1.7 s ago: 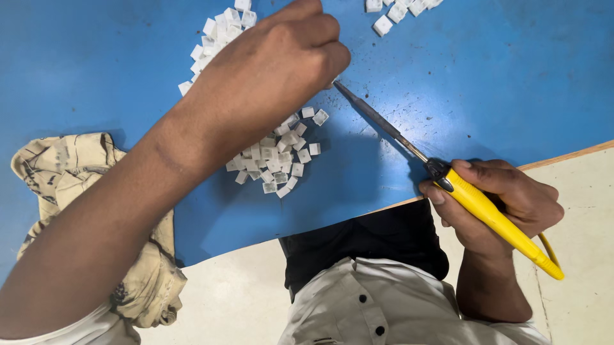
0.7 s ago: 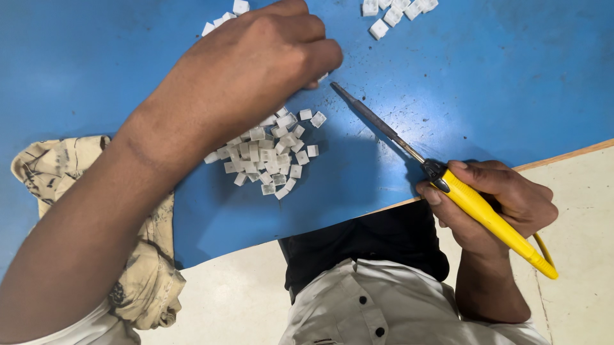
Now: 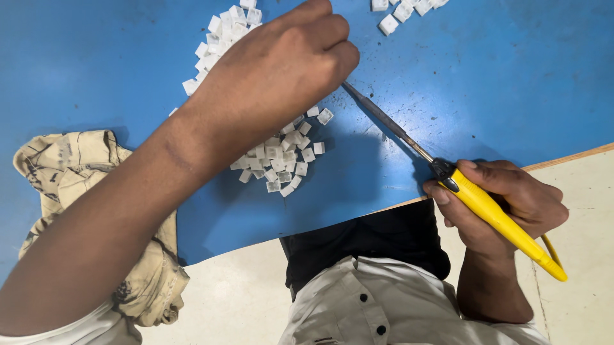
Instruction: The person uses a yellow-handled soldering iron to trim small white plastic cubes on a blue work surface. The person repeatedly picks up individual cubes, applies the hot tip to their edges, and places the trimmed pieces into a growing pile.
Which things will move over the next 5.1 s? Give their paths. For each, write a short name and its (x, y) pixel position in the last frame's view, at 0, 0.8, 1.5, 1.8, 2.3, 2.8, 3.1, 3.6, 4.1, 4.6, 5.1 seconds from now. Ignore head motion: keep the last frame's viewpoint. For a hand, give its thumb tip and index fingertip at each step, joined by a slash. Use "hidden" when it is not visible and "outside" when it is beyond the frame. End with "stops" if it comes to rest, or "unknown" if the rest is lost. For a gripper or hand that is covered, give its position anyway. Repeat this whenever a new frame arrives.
small white plastic cube: (351, 51) (378, 20) stops
small white plastic cube: (325, 116) (325, 116) (321, 76) (322, 76) (325, 77) (335, 82) (332, 86) (336, 80) (330, 73) (329, 78) (341, 60)
left hand: (315, 71)/(318, 69) (330, 134)/(331, 54) (315, 77)/(315, 66) (316, 94)/(312, 66) (323, 82)/(316, 71) (313, 74)/(315, 74) (312, 74)/(319, 74) (308, 73)/(310, 73) (314, 67)/(334, 57) (301, 71)/(311, 68) (310, 73)/(310, 73)

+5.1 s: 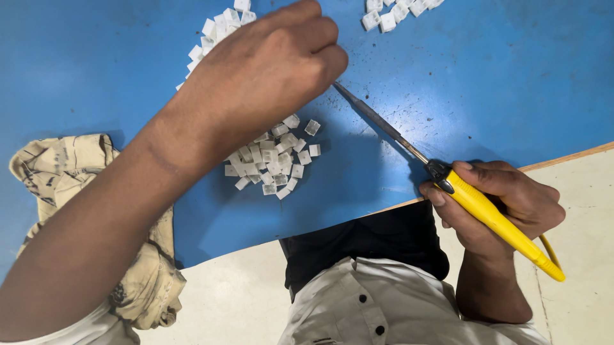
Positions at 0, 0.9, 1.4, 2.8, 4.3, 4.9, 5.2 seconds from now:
small white plastic cube: (339, 59) (361, 21) stops
small white plastic cube: (312, 127) (322, 97) (328, 81) hidden (353, 46) (378, 35) (378, 35)
left hand: (307, 74)/(307, 73) (320, 135)/(307, 105) (329, 96)/(310, 81) (319, 74)/(342, 63) (325, 97)/(319, 71) (330, 85)/(323, 66) (323, 80)/(320, 68)

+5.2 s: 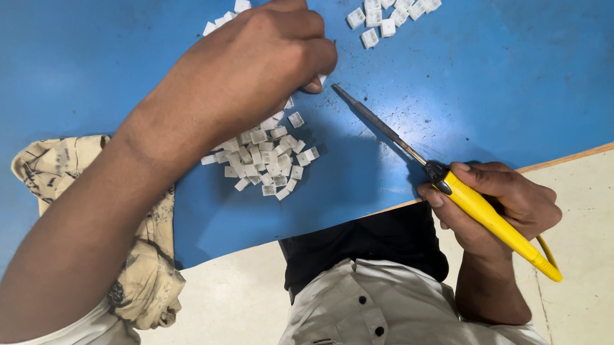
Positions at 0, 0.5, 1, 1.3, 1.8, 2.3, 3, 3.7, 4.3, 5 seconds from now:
small white plastic cube: (322, 80) (327, 87) (326, 85) (325, 84) (324, 82) (336, 67) (353, 44) (361, 36) stops
small white plastic cube: (296, 120) (296, 120) (296, 120) (296, 120) (296, 120) (296, 120) (296, 120) (320, 80) (323, 81) (330, 84)
left hand: (317, 81)/(313, 69) (314, 82)/(309, 82) (303, 70)/(314, 64) (323, 72)/(348, 57) (311, 74)/(304, 73) (301, 75)/(303, 75) (312, 98)/(325, 60) (313, 89)/(322, 63) (315, 82)/(313, 73) (302, 74)/(307, 75)

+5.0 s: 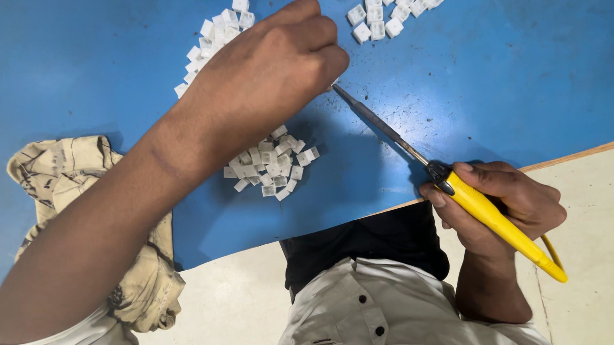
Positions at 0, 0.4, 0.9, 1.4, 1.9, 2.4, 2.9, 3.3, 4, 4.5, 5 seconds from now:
small white plastic cube: (334, 82) (331, 72) (329, 84) (331, 78) (333, 71) (355, 40) stops
left hand: (306, 73)/(310, 74) (318, 71)/(341, 55) (310, 75)/(310, 74) (311, 75)/(310, 76) (311, 71)/(322, 53) (307, 106)/(288, 75) (319, 95)/(318, 65) (311, 85)/(308, 77) (318, 76)/(314, 79) (319, 72)/(327, 68) (313, 77)/(308, 76)

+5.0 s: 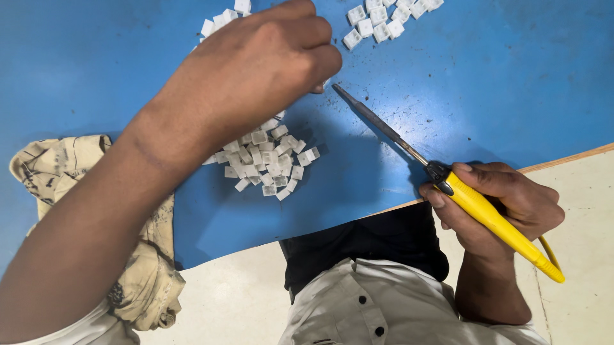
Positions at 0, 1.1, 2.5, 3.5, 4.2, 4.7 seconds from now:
small white plastic cube: (326, 82) (349, 52) (365, 44) stops
small white plastic cube: hidden hidden (321, 87) hidden (326, 78) (338, 68)
left hand: (312, 76)/(307, 74) (300, 95)/(324, 57) (310, 83)/(309, 77) (302, 73)/(311, 67) (309, 70)/(305, 69) (302, 72)/(306, 73)

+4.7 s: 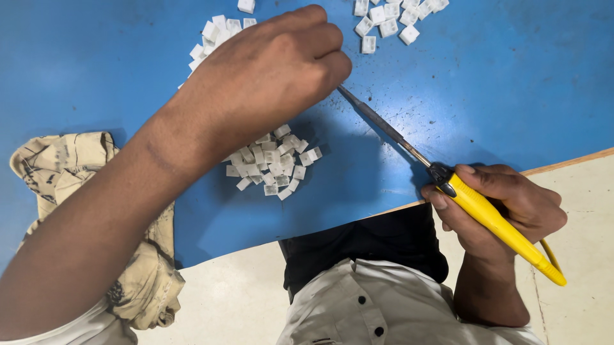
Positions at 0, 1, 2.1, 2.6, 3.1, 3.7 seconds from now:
small white plastic cube: (345, 70) (372, 49) stops
left hand: (308, 74)/(312, 75) (303, 89)/(289, 77) (313, 85)/(304, 75) (308, 78)/(311, 81) (306, 72)/(318, 64) (306, 72)/(309, 71)

